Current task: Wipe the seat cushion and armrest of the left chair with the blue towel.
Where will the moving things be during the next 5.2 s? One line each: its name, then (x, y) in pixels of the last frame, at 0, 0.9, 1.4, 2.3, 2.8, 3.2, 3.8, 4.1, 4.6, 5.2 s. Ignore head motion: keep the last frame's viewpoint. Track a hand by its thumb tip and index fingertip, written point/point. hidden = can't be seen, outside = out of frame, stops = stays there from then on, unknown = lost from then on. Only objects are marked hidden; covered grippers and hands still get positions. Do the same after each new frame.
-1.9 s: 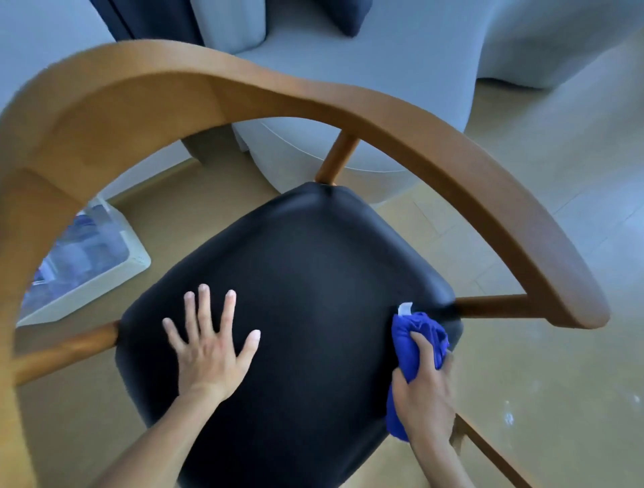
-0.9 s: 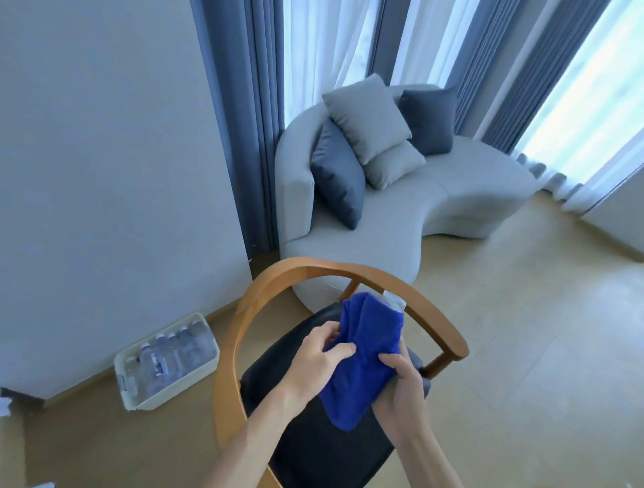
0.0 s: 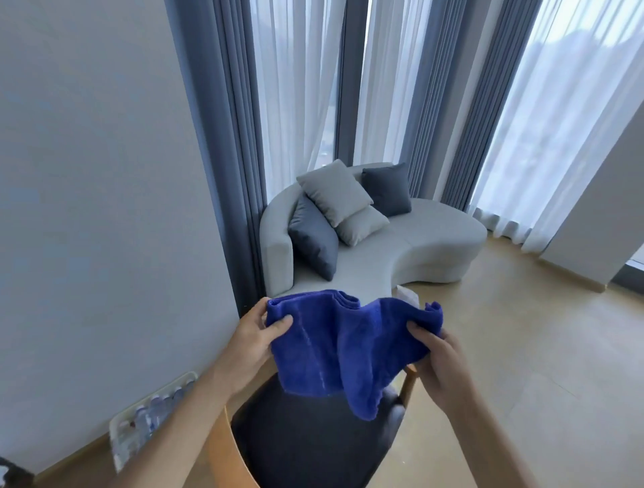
blue towel: (350, 344) (352, 319) (345, 333) (302, 302) (330, 325) (322, 312) (316, 359) (339, 329) (334, 313) (323, 395)
left hand: (295, 313)/(296, 306) (268, 287)/(256, 285) (291, 242)/(282, 239) (242, 200)/(237, 203) (254, 248)/(248, 246) (256, 258)/(245, 270) (320, 289)/(333, 296) (308, 302)/(307, 271) (301, 247)/(309, 251) (299, 341)/(317, 323)
right hand: (405, 326)/(400, 319) (448, 285)/(444, 284) (455, 354)/(456, 342) (382, 307)/(372, 308) (412, 274)/(402, 270) (407, 263)/(409, 276) (311, 301)/(323, 287) (351, 277)/(333, 270) (398, 263)/(397, 263) (367, 351)/(357, 334)

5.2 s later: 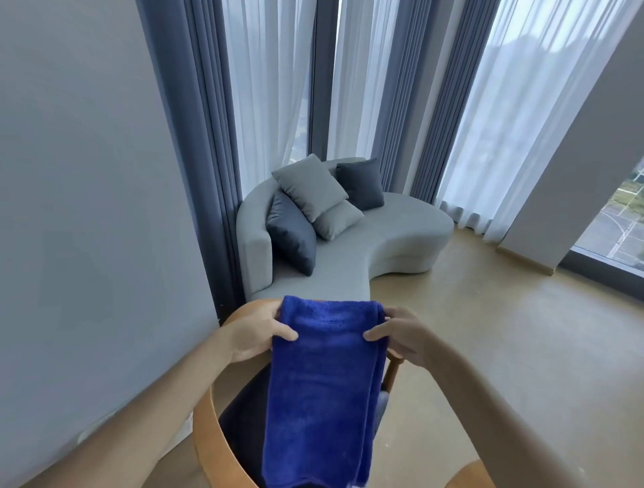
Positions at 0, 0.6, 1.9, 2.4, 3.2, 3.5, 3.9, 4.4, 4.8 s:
blue towel: (326, 387) (330, 344) (326, 316) (328, 312) (315, 334) (306, 375) (286, 427) (282, 453) outside
left hand: (299, 337)/(316, 318) (294, 289)/(296, 273) (293, 300)/(295, 257) (296, 323)/(306, 272) (294, 300)/(297, 289) (293, 346)/(299, 326) (273, 397)/(284, 381) (258, 440)/(272, 433) (222, 450)/(236, 438)
right hand: (367, 342)/(354, 326) (370, 296)/(365, 279) (360, 306)/(363, 276) (359, 312)/(352, 276) (338, 340)/(332, 314) (315, 386)/(304, 353) (284, 434)/(275, 404) outside/(291, 453) outside/(259, 486)

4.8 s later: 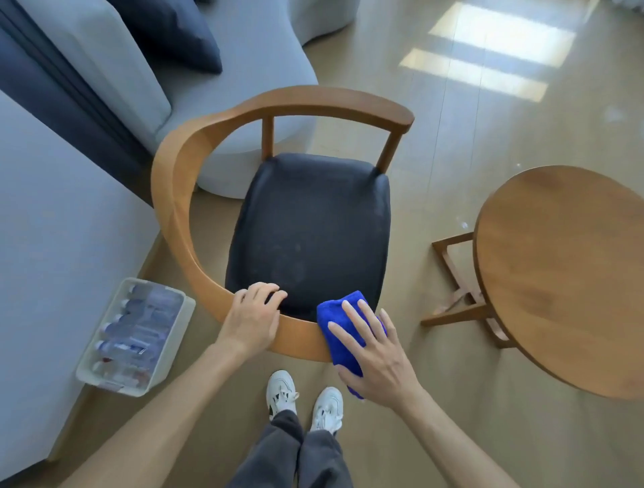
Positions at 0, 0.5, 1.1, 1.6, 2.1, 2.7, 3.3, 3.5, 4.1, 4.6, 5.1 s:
blue towel: (344, 332) (335, 330) (264, 313) (351, 335) (247, 309) (177, 233) (164, 183) (178, 144) (201, 125) (231, 119) (256, 111)
left hand: (270, 320)/(278, 300) (224, 294)/(213, 272) (222, 297)/(216, 273) (224, 293)/(218, 276) (182, 224)/(182, 204) (180, 189)/(188, 167) (129, 158)/(133, 134) (147, 160)/(147, 133) (192, 136)/(197, 118) (229, 115)/(220, 104) (274, 95)/(253, 97)
right hand: (341, 364)/(337, 325) (308, 345)/(321, 313) (238, 330)/(251, 298) (324, 338)/(345, 318) (223, 329)/(247, 292) (155, 235)/(192, 213) (147, 178)/(180, 153) (166, 121)/(190, 107) (248, 150)/(249, 135) (382, 101)/(394, 102) (385, 102)/(395, 111)

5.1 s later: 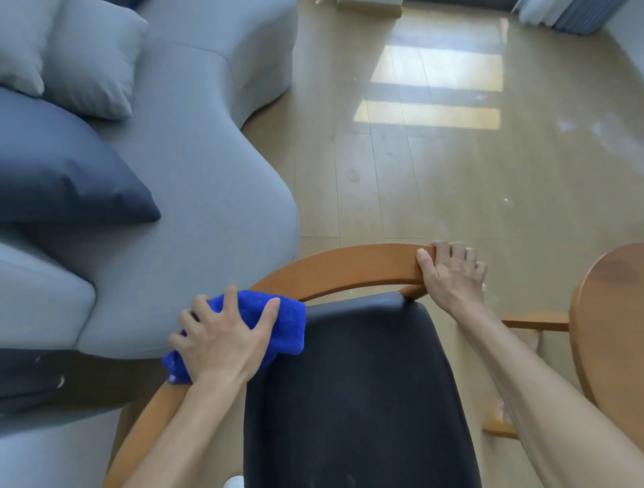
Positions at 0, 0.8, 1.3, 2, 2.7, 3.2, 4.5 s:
blue towel: (243, 330) (344, 280) (434, 271) (422, 258) (467, 282) (371, 323) (364, 417)
left hand: (269, 302)/(230, 297) (365, 281)/(343, 247) (467, 276)/(440, 245) (273, 284)/(263, 264) (276, 285)/(263, 271) (276, 285)/(264, 271) (287, 444)/(271, 412)
right hand: (424, 250)/(434, 250) (454, 241)/(432, 232) (477, 234)/(455, 226) (400, 254)/(424, 237) (472, 273)/(496, 268) (373, 335)/(380, 306) (354, 434)/(348, 411)

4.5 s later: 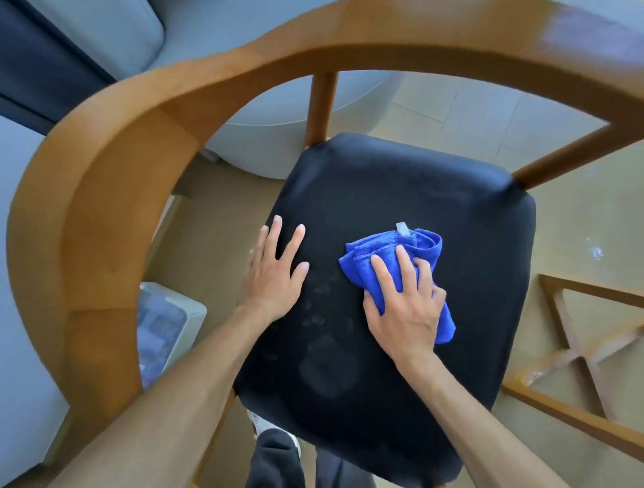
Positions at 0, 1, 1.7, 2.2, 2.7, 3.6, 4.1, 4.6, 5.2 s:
blue towel: (396, 274) (314, 293) (462, 240) (356, 266) (456, 269) (347, 178) (478, 240) (472, 279) hidden
left hand: (301, 261)/(297, 224) (273, 238)/(289, 221) (283, 252)/(292, 223) (289, 268)/(309, 253) (319, 292)/(313, 260) (339, 300)/(321, 263) (340, 299)/(321, 264) (361, 280)/(349, 251) unknown
right hand: (376, 283)/(380, 259) (313, 306)/(292, 289) (455, 255)/(439, 233) (353, 292)/(350, 255) (469, 290)/(455, 259) (356, 187)/(337, 167) (468, 257)/(479, 225) (491, 271)/(494, 241) unknown

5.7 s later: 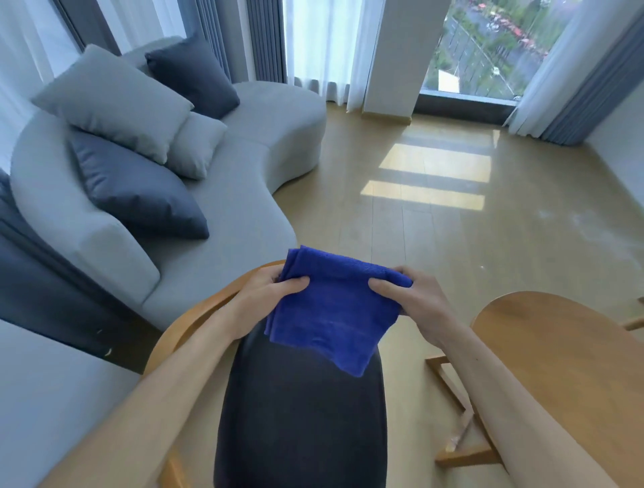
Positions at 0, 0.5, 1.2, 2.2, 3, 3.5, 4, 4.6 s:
blue towel: (334, 307) (327, 291) (335, 310) (318, 387) (301, 331) (319, 338) (279, 389) (285, 340)
left hand: (310, 279)/(318, 279) (291, 243)/(300, 251) (298, 302)/(299, 292) (271, 397)/(266, 372) (270, 398)/(267, 378) (270, 399)/(268, 375) (248, 416)/(239, 397) (263, 424)/(247, 399)
right hand: (369, 284)/(372, 280) (369, 273)/(378, 269) (378, 291)/(374, 294) (322, 418)/(303, 391) (305, 337)/(293, 328) (312, 338)/(317, 322) (289, 394)/(269, 392) (283, 352)/(279, 336)

